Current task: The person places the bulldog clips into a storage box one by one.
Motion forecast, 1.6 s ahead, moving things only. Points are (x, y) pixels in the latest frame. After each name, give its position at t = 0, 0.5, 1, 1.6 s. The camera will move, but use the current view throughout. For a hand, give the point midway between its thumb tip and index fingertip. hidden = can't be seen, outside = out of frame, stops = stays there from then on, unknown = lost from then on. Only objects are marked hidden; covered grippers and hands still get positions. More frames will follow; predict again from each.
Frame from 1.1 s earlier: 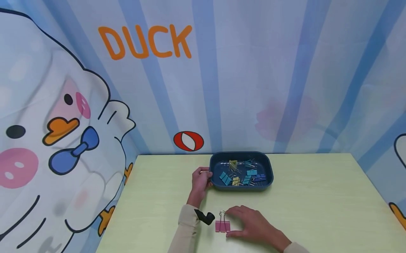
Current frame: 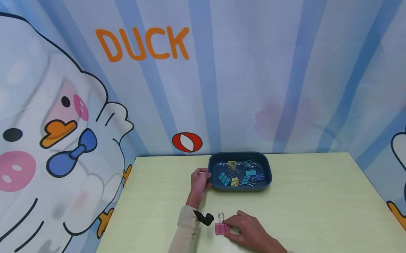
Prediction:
pink bulldog clip: (222, 228) (224, 220) (231, 199) (239, 173)
right hand: (221, 221) (224, 214) (230, 196) (240, 172)

